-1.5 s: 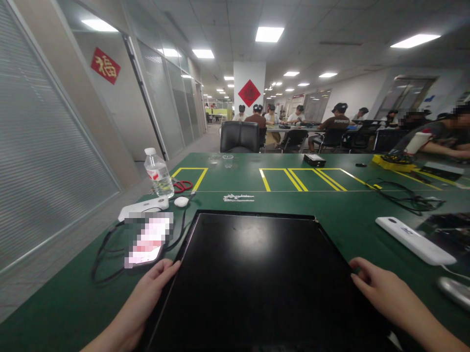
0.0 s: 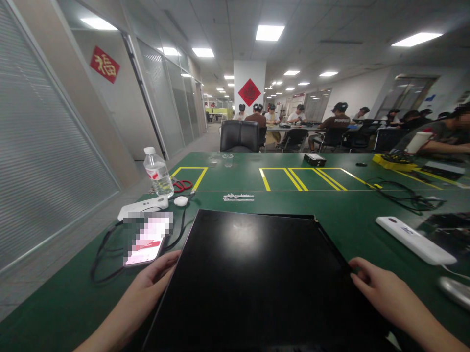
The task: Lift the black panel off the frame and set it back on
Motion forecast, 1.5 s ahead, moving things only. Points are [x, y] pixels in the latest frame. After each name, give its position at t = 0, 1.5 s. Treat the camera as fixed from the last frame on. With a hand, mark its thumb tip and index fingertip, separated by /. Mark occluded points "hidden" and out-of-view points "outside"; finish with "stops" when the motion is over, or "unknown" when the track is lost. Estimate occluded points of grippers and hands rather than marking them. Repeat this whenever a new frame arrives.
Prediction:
left hand: [183, 263]/[189, 253] [176, 276]/[179, 245]

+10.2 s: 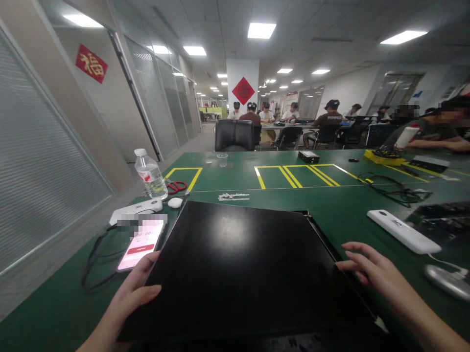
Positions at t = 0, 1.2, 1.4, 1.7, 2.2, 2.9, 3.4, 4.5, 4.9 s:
left hand: [164, 280]/[166, 247] [176, 280]/[176, 250] [178, 280]/[178, 249] [178, 284]/[178, 251] [174, 265]/[181, 249] [175, 262]/[174, 245] [176, 266]/[174, 246] [176, 270]/[173, 248] [177, 273]/[173, 248]
right hand: [344, 247]/[343, 247] [345, 252]/[345, 253] [344, 255]/[345, 257] [342, 258]/[345, 262] [340, 260]/[344, 266] stops

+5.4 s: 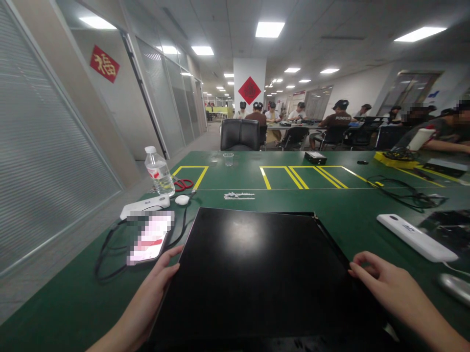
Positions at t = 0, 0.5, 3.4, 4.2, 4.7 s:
black flat display panel: [261, 267] [261, 268] [262, 276] stops
left hand: [189, 265]/[185, 244] [180, 264]/[184, 246] [165, 339]/[178, 340] [177, 282]/[171, 290] [174, 279]/[173, 289]
right hand: [349, 264]/[353, 270] [350, 264]/[353, 271] [347, 265]/[350, 271] [353, 263]/[354, 267] [357, 275]/[348, 267]

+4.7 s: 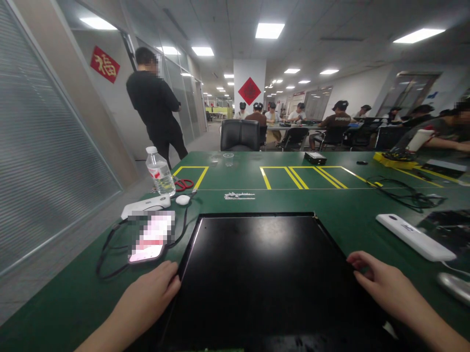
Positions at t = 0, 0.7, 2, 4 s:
black flat display panel: [263, 275] [262, 268] [259, 266] [257, 266]
left hand: [177, 276]/[176, 287] [187, 261]/[168, 270] [191, 262]/[180, 244] [175, 259]/[188, 239]

